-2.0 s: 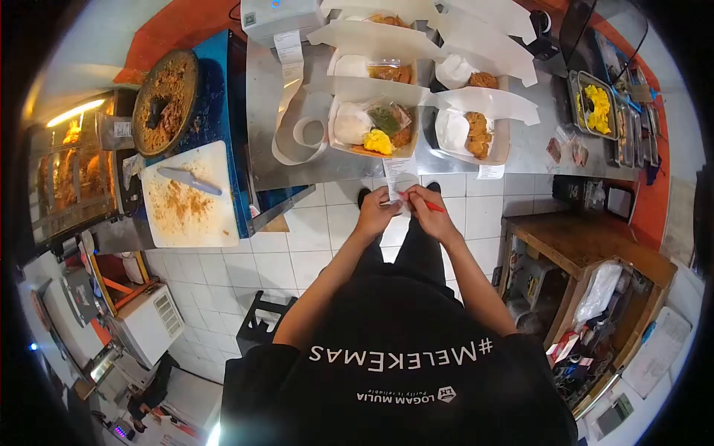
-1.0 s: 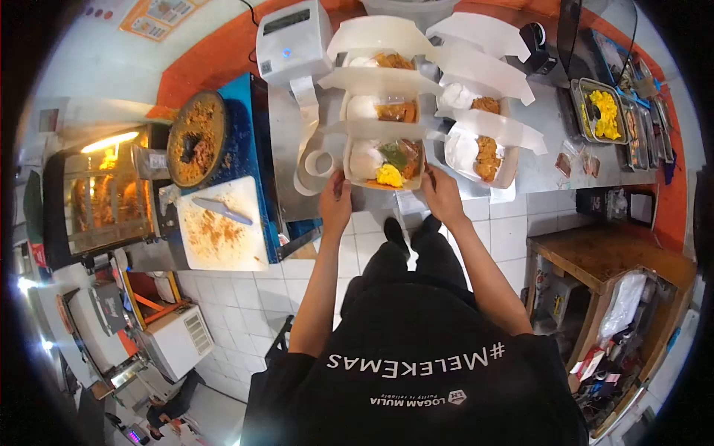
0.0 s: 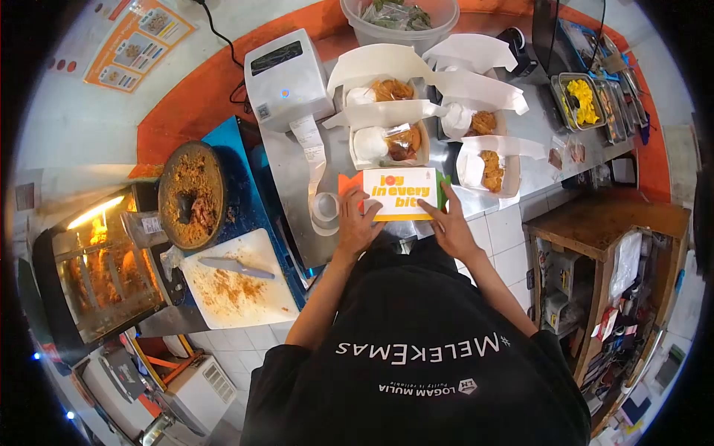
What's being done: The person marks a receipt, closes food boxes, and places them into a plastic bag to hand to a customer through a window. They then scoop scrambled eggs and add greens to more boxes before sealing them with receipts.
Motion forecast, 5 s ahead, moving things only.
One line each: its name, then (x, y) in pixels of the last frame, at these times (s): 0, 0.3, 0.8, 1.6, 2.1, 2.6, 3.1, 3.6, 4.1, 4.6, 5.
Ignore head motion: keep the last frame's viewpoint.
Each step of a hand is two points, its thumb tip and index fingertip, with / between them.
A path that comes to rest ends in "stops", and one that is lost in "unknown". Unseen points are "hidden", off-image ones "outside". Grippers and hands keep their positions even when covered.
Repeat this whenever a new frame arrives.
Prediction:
white printed sticker label: hidden hidden hidden hidden hidden hidden hidden (305, 152) (302, 153) (302, 153) (271, 148)
left hand: (385, 224)/(379, 203) (396, 216)/(383, 196) (394, 220)/(372, 183) (386, 215)/(379, 179) (378, 217)/(384, 193) (377, 220)/(381, 198) (340, 180)/(333, 171) (299, 165)/(293, 152) (302, 161)/(302, 153) (303, 161)/(303, 153) (267, 152)/(262, 148)
right hand: (434, 223)/(421, 202) (416, 219)/(421, 192) (420, 202)/(429, 174) (432, 216)/(419, 193) (432, 213)/(419, 195) (432, 212)/(420, 193) (419, 204)/(414, 189) (315, 168)/(320, 168) (312, 169)/(307, 162) (314, 170)/(314, 160) (318, 172)/(323, 162)

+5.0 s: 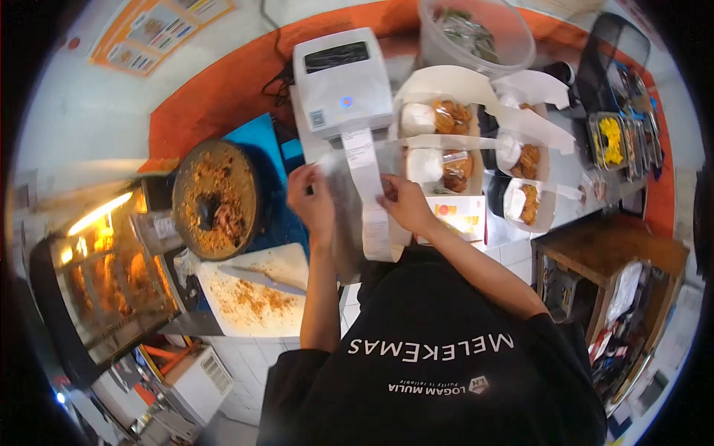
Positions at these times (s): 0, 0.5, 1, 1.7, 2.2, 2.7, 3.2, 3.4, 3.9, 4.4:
long white label backing strip: (370, 195) (376, 170) stops
white printed sticker label: (326, 165) (480, 248) (449, 245) (462, 233) (462, 233) (462, 233) (462, 233) (462, 233) (462, 233) hidden
left hand: (322, 171)/(317, 164) (461, 267)/(472, 259) (447, 247)/(455, 226) (445, 210)/(441, 181) (446, 210)/(434, 184) (431, 182)/(416, 151) (412, 204)/(412, 163) (408, 193)/(418, 165) (415, 191)/(423, 167) (398, 173)/(389, 157)
right hand: (376, 197)/(380, 185) (486, 251)/(478, 253) (453, 244)/(449, 250) (476, 234)/(482, 230) (455, 202)/(463, 166) (467, 177)/(472, 153) (462, 199)/(459, 165) (466, 191)/(453, 169) (466, 189)/(453, 168) (445, 173)/(439, 164)

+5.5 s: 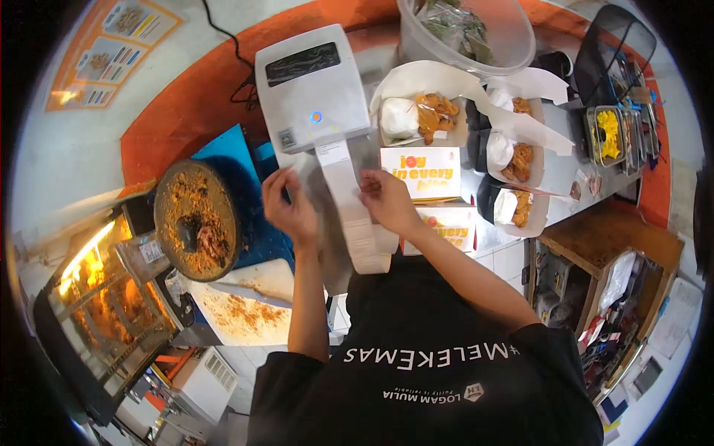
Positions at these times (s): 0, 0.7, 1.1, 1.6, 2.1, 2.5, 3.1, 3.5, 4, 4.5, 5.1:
paper meal box with rice, chicken and sauce packet: (421, 174) (425, 175) (414, 178) (410, 185) (444, 226) (437, 238) stops
paper meal box with rice and fried chicken: (422, 118) (422, 118) (422, 118) (422, 118) (422, 118) (422, 118) (417, 149) (427, 145) (423, 157) stops
long white label backing strip: (351, 206) (348, 179) stops
white printed sticker label: (292, 164) (458, 218) (444, 234) (418, 221) (451, 245) (452, 251) stops
left hand: (308, 175)/(299, 169) (414, 205)/(420, 180) (408, 209)/(410, 176) (419, 229)/(400, 196) (434, 271)/(437, 225) (426, 150)/(410, 110) (409, 188)/(413, 156) (402, 156)/(391, 130) (401, 173)/(390, 143) (405, 174)/(386, 146) (394, 195)/(394, 159)
right hand: (358, 192)/(362, 180) (461, 225)/(455, 226) (452, 243)/(447, 240) (419, 219)/(421, 223) (452, 266)/(464, 262) (488, 153)/(501, 132) (442, 183)/(443, 137) (458, 155)/(457, 129) (462, 159)/(456, 134) (460, 167)/(453, 136) (452, 189)/(442, 153)

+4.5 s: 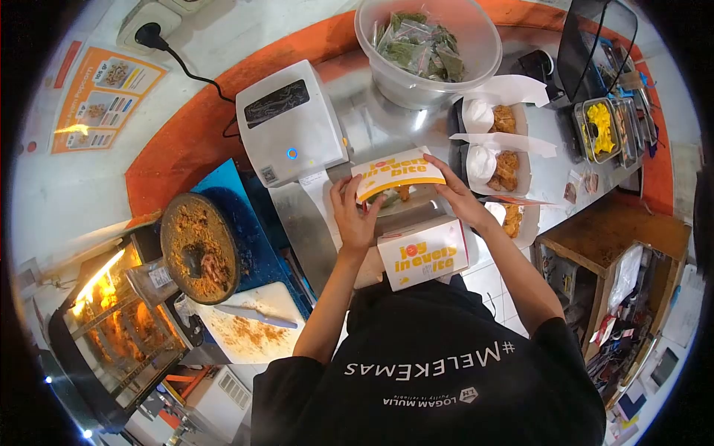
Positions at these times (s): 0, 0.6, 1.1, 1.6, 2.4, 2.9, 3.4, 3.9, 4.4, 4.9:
paper meal box with rice and fried chicken: (398, 181) (396, 181) (395, 175) (389, 176) (389, 176) (389, 176) (389, 177) (400, 155) (416, 240) (439, 272)
long white label backing strip: (325, 205) (325, 205) (325, 205) (325, 205) (338, 230) (341, 230) (328, 202) stops
white printed sticker label: (315, 180) (315, 180) (315, 180) (315, 180) (317, 177) (305, 179) (416, 176) (409, 185) (403, 256) (434, 290)
left hand: (381, 198)/(359, 174) (374, 218)/(371, 185) (380, 210)/(379, 196) (316, 210)/(308, 201) (317, 195)/(315, 187) (303, 188)/(301, 185) (384, 214)/(387, 185) (402, 193)/(390, 158) (410, 283)/(405, 219) (434, 302)/(430, 268)
right hand: (433, 187)/(426, 157) (430, 208)/(417, 174) (430, 203)/(415, 182) (342, 198)/(345, 188) (327, 201)/(321, 188) (330, 206)/(332, 193) (421, 181)/(418, 186) (405, 175)/(414, 191) (471, 262)/(484, 264) (460, 285)/(467, 270)

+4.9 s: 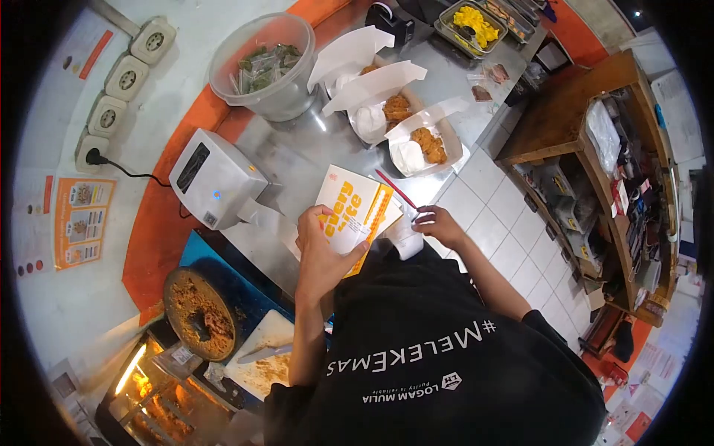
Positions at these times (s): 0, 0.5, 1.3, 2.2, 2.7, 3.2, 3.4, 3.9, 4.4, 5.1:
white paper order receipt: (408, 241) (384, 219) (393, 240) (614, 192) (620, 194) stops
paper meal box with rice, chicken and sauce packet: (389, 215) hidden hidden (606, 178) (612, 175) stops
paper meal box with rice and fried chicken: (350, 214) (341, 207) (361, 228) (621, 173) (628, 175) stops
white printed sticker label: (354, 232) (354, 233) (375, 228) (622, 184) (630, 184) stops
clear plastic bag: hidden hidden hidden (597, 135) (597, 135) (597, 135) (599, 132) (604, 130) (646, 147) (640, 237)
left hand: (360, 241)/(328, 211) (362, 247)/(325, 215) (317, 253)/(321, 236) (616, 159)/(608, 163) (606, 137)/(607, 139) (616, 125)/(616, 121) (607, 140)/(607, 138) (606, 143)/(606, 140) (649, 124)/(649, 131) (648, 211)/(646, 208)
right hand: (414, 228)/(417, 213) (404, 214)/(408, 196) (385, 209)/(381, 187) (627, 183)/(617, 181) (645, 164)/(642, 165) (600, 144)/(600, 142) (603, 141)/(602, 140) (610, 132)/(608, 134) (668, 148)/(663, 147) (657, 237)/(654, 236)

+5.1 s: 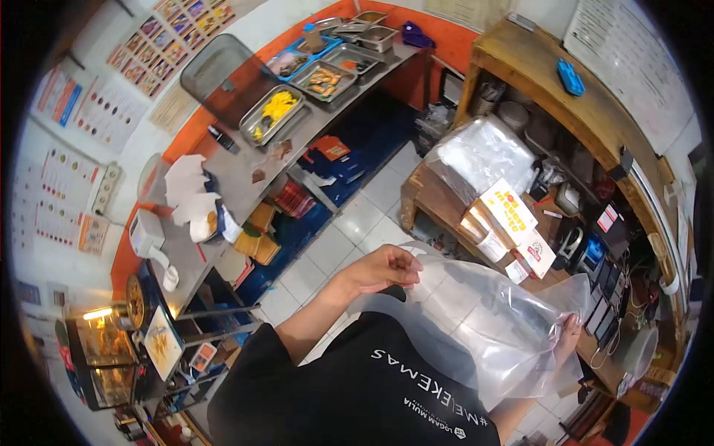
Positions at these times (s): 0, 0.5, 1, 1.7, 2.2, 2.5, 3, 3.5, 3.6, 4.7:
clear plastic bag: (491, 323) (461, 313) (366, 282) (349, 243) (343, 215) (370, 220) (435, 230) (428, 191) (442, 179) (395, 175)
left hand: (413, 275)/(421, 267) (368, 311)/(379, 301) (320, 260)/(330, 261) (308, 250)/(308, 251) (303, 212)/(306, 209) (313, 217)/(320, 202) (398, 245)/(395, 226) (313, 180)/(312, 171) (331, 174)/(328, 154) (348, 152)/(358, 128)
right hand: (572, 317)/(567, 315) (525, 310)/(531, 293) (361, 264)/(365, 229) (314, 236)/(325, 223) (330, 211)/(338, 205) (351, 203)/(361, 193) (385, 223)/(396, 222) (524, 216)/(523, 206) (533, 194)/(532, 187) (404, 198)/(405, 192)

